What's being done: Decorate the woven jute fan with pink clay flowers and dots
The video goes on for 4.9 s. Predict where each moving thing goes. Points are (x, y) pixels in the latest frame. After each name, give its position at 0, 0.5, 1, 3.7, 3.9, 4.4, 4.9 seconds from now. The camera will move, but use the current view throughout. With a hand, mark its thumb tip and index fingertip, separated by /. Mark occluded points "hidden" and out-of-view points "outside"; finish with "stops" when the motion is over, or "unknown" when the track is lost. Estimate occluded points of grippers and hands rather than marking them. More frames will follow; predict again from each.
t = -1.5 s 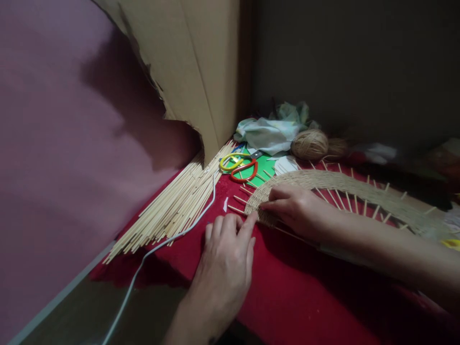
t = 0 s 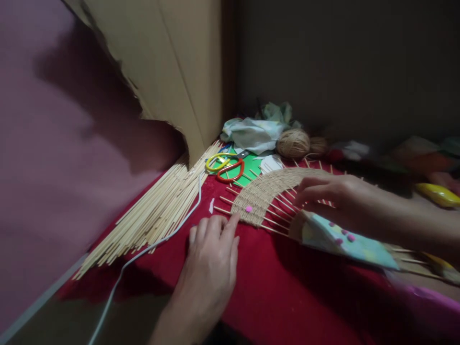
pink clay petal: (351, 238) hidden hidden (254, 204) stops
pink clay petal: (344, 232) (344, 232) (344, 232) hidden (292, 192) (249, 199) (250, 200)

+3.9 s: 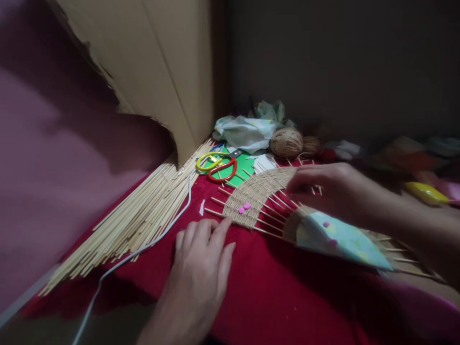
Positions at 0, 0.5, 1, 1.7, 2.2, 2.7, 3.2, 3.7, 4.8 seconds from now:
pink clay petal: (287, 193) (243, 200) stops
pink clay petal: (326, 224) (326, 224) (326, 224) (326, 224) (320, 218) (235, 203) hidden hidden hidden
right hand: (294, 194)/(293, 200) (247, 198)/(243, 205) (250, 201)/(239, 210) (299, 197)/(290, 208) (334, 215)/(325, 229) (240, 201)/(234, 206) (239, 202)/(236, 208) (242, 209)/(237, 211) (251, 205)/(238, 211)

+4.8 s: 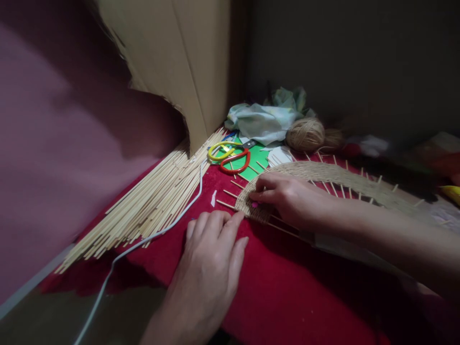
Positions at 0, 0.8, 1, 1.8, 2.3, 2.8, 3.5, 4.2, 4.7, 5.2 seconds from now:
pink clay petal: (357, 246) (357, 246) (332, 232) (264, 196) (261, 199) (259, 202) stops
right hand: (265, 199)/(250, 204) (340, 208)/(324, 222) unknown

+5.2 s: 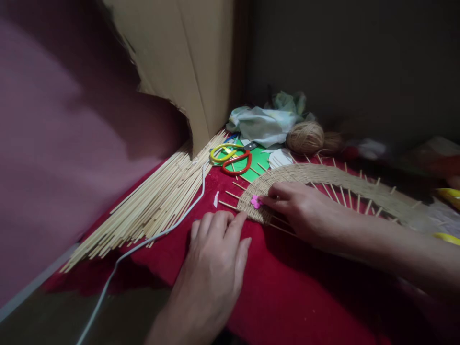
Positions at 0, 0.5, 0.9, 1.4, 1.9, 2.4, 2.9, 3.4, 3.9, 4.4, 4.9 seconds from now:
opened packet of yellow clay: (448, 239) (448, 239) (448, 239) (448, 239) (448, 239) (448, 239) (448, 239) (448, 239) (448, 239) (445, 242) (434, 210)
left hand: (242, 236)/(248, 214) (242, 237)/(248, 214) (242, 237)/(248, 213) (243, 235)/(248, 214) (241, 235)/(248, 214) (241, 234)/(247, 216) (242, 232)/(244, 212) (245, 234)/(243, 214) (241, 233)/(242, 221) (293, 230)/(295, 214) outside
right hand: (272, 210)/(268, 215) (277, 215)/(265, 217) (272, 213)/(253, 206) (272, 208)/(253, 201) (274, 207)/(254, 203) (271, 209)/(253, 201) (342, 205)/(315, 209) outside/(453, 312) (437, 310)/(431, 307) outside outside

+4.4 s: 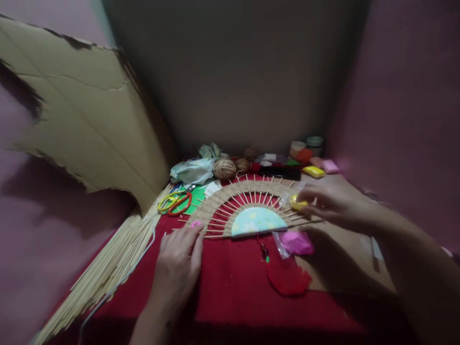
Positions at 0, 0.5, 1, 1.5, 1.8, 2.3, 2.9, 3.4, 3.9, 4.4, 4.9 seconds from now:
opened packet of yellow clay: (298, 202) (289, 187) (275, 196) (274, 199) (274, 201) (275, 202) (273, 205) (271, 208) (273, 206) (279, 201) (288, 206)
left hand: (201, 236)/(205, 226) (257, 186)/(261, 183) (265, 197)/(260, 192) (266, 200)/(261, 195) (269, 201)/(264, 198) (257, 203)/(259, 203) (263, 201)/(268, 198) (266, 206)/(269, 207) (267, 206)/(271, 202) (257, 191)/(255, 194) (260, 193)/(263, 188)
right hand: (298, 210)/(296, 207) (288, 192)/(280, 171) (278, 198)/(268, 171) (277, 201)/(269, 175) (277, 202)/(268, 177) (280, 205)/(271, 179) (275, 207)/(267, 182) (276, 209)/(266, 183) (279, 209)/(267, 185) (283, 207)/(268, 186) (296, 205)/(284, 202)

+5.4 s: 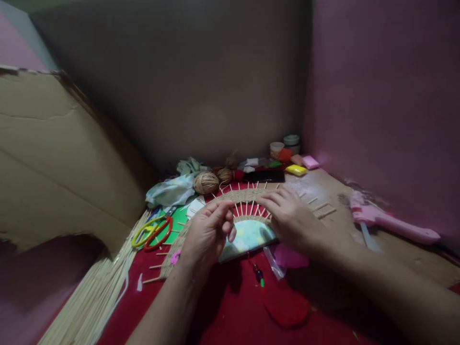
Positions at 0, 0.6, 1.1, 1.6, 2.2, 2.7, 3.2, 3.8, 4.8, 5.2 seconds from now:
opened packet of yellow clay: (286, 211) (298, 208) stops
small yellow clay ball: hidden hidden (222, 202) (218, 203) (207, 203) (235, 214) (230, 235) (175, 259) (178, 260) hidden
left hand: (232, 202)/(234, 204) (227, 201)/(227, 205) (228, 201)/(229, 198) (222, 201)/(225, 197) (206, 199)/(214, 205) (242, 215)/(238, 212) (241, 240)/(234, 231) (180, 312)/(189, 311) (177, 316)/(187, 313) (175, 317)/(185, 314)
right hand: (273, 212)/(257, 204) (263, 225)/(248, 221) (265, 225)/(250, 223) (265, 222)/(250, 223) (265, 221)/(251, 223) (257, 214)/(252, 218) unknown

